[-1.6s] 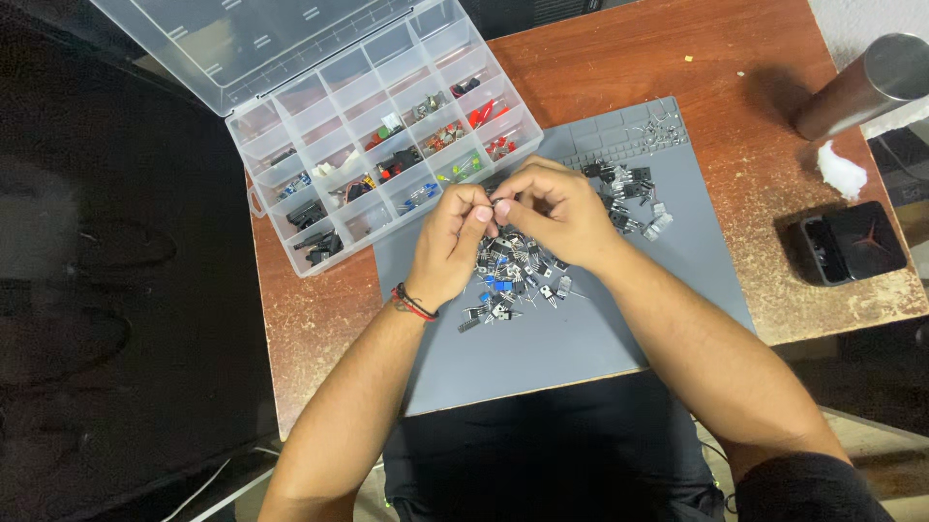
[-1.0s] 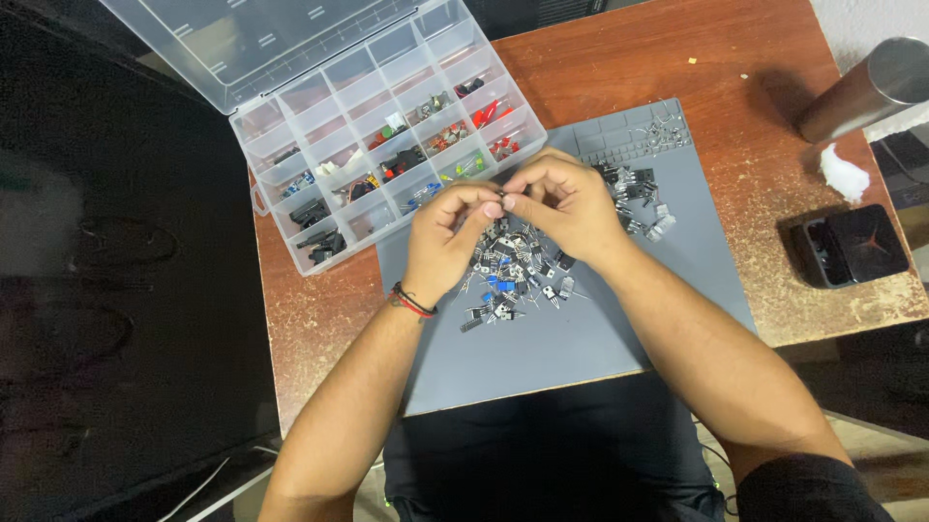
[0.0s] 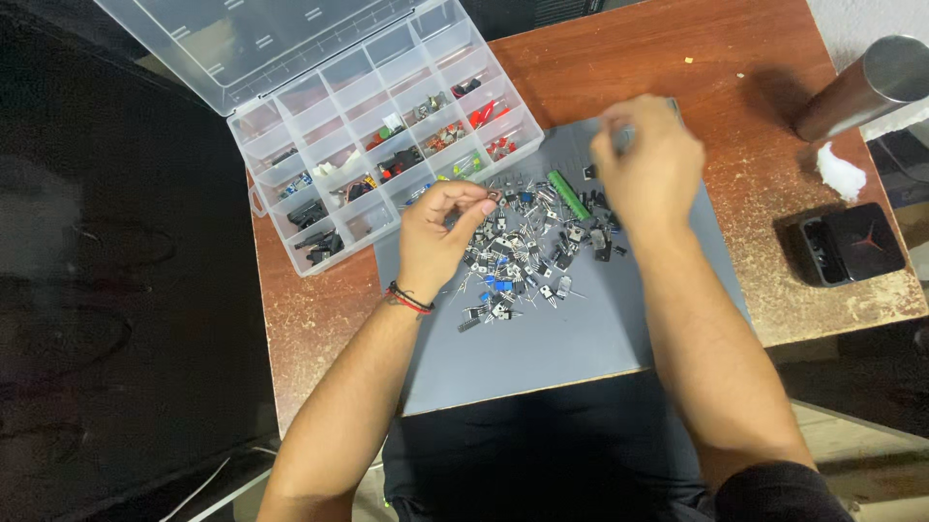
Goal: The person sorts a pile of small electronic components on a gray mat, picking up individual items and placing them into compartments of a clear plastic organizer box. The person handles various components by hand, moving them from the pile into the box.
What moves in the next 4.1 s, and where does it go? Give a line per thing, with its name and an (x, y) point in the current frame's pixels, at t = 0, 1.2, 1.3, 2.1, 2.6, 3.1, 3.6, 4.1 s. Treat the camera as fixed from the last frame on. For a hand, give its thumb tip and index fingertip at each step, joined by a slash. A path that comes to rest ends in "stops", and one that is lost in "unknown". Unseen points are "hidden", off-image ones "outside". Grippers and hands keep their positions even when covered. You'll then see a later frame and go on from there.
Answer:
left hand: (490, 202)/(485, 188) (493, 205)/(489, 189) (492, 204)/(490, 188) (437, 193)/(439, 188) (329, 181)/(332, 178) (368, 185)/(381, 162) (486, 228)/(513, 209) (415, 204)/(447, 181)
right hand: (608, 130)/(607, 123) (509, 204)/(500, 191) (507, 202)/(500, 191) (514, 189)/(510, 177) (525, 174)/(515, 168) (597, 132)/(588, 123) (703, 103)/(701, 88) (721, 95)/(718, 92)

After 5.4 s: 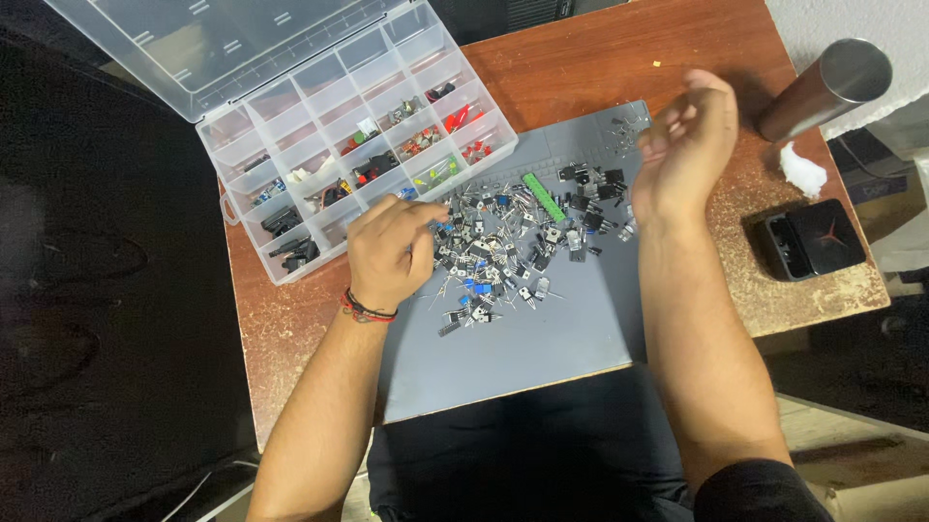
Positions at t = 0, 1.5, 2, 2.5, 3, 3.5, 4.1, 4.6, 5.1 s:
green terminal block strip: (543, 196) (548, 176) (551, 179) (557, 181) (564, 184) (572, 187) stops
small black plastic component: hidden hidden hidden (505, 200) (491, 196) (474, 210) stops
left hand: (411, 222)/(441, 218) (421, 213)/(447, 221) (423, 213)/(451, 223) (425, 216)/(454, 225) (440, 215)/(465, 213) (470, 217)/(474, 202) (469, 220)/(466, 209) stops
right hand: (693, 97)/(687, 79) (546, 185)/(549, 158) (541, 182)/(541, 160) (509, 206)/(505, 194) (500, 198)/(493, 193) (485, 209)/(480, 206) (480, 215)/(475, 206) (482, 211)/(473, 201) (482, 215)/(480, 215)

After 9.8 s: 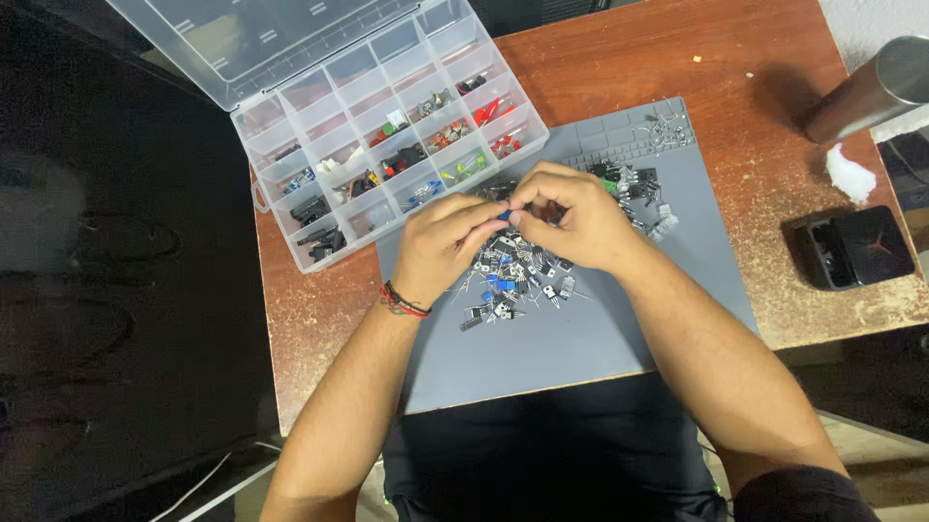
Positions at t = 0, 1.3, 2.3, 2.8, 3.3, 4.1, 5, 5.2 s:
left hand: (501, 218)/(508, 203) (505, 224)/(503, 213) (501, 221)/(497, 221) (497, 220)/(497, 216) (497, 219)/(497, 218) (498, 218)/(493, 221) (497, 213)/(492, 203) (496, 214)/(491, 201)
right hand: (515, 215)/(511, 212) (514, 219)/(510, 214) (505, 217)/(499, 216) (505, 213)/(506, 218) (504, 215)/(515, 222) (503, 213)/(514, 220) (509, 197)/(504, 203) (512, 198)/(504, 204)

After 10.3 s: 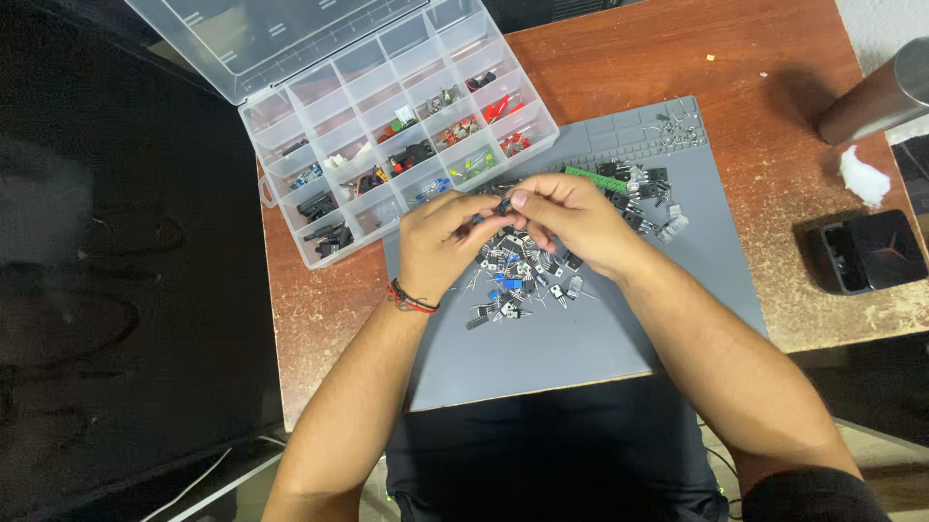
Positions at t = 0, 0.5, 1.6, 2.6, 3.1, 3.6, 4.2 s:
left hand: (508, 214)/(499, 199) (505, 212)/(498, 200) (497, 206)/(507, 194) (496, 206)/(496, 201) (445, 194)/(439, 187) (328, 182)/(329, 176) (515, 231)/(502, 239)
right hand: (518, 198)/(505, 209) (520, 201)/(507, 212) (511, 205)/(512, 202) (510, 204)/(507, 200) (511, 204)/(507, 200) (514, 194)/(511, 195) (533, 179)/(529, 178)

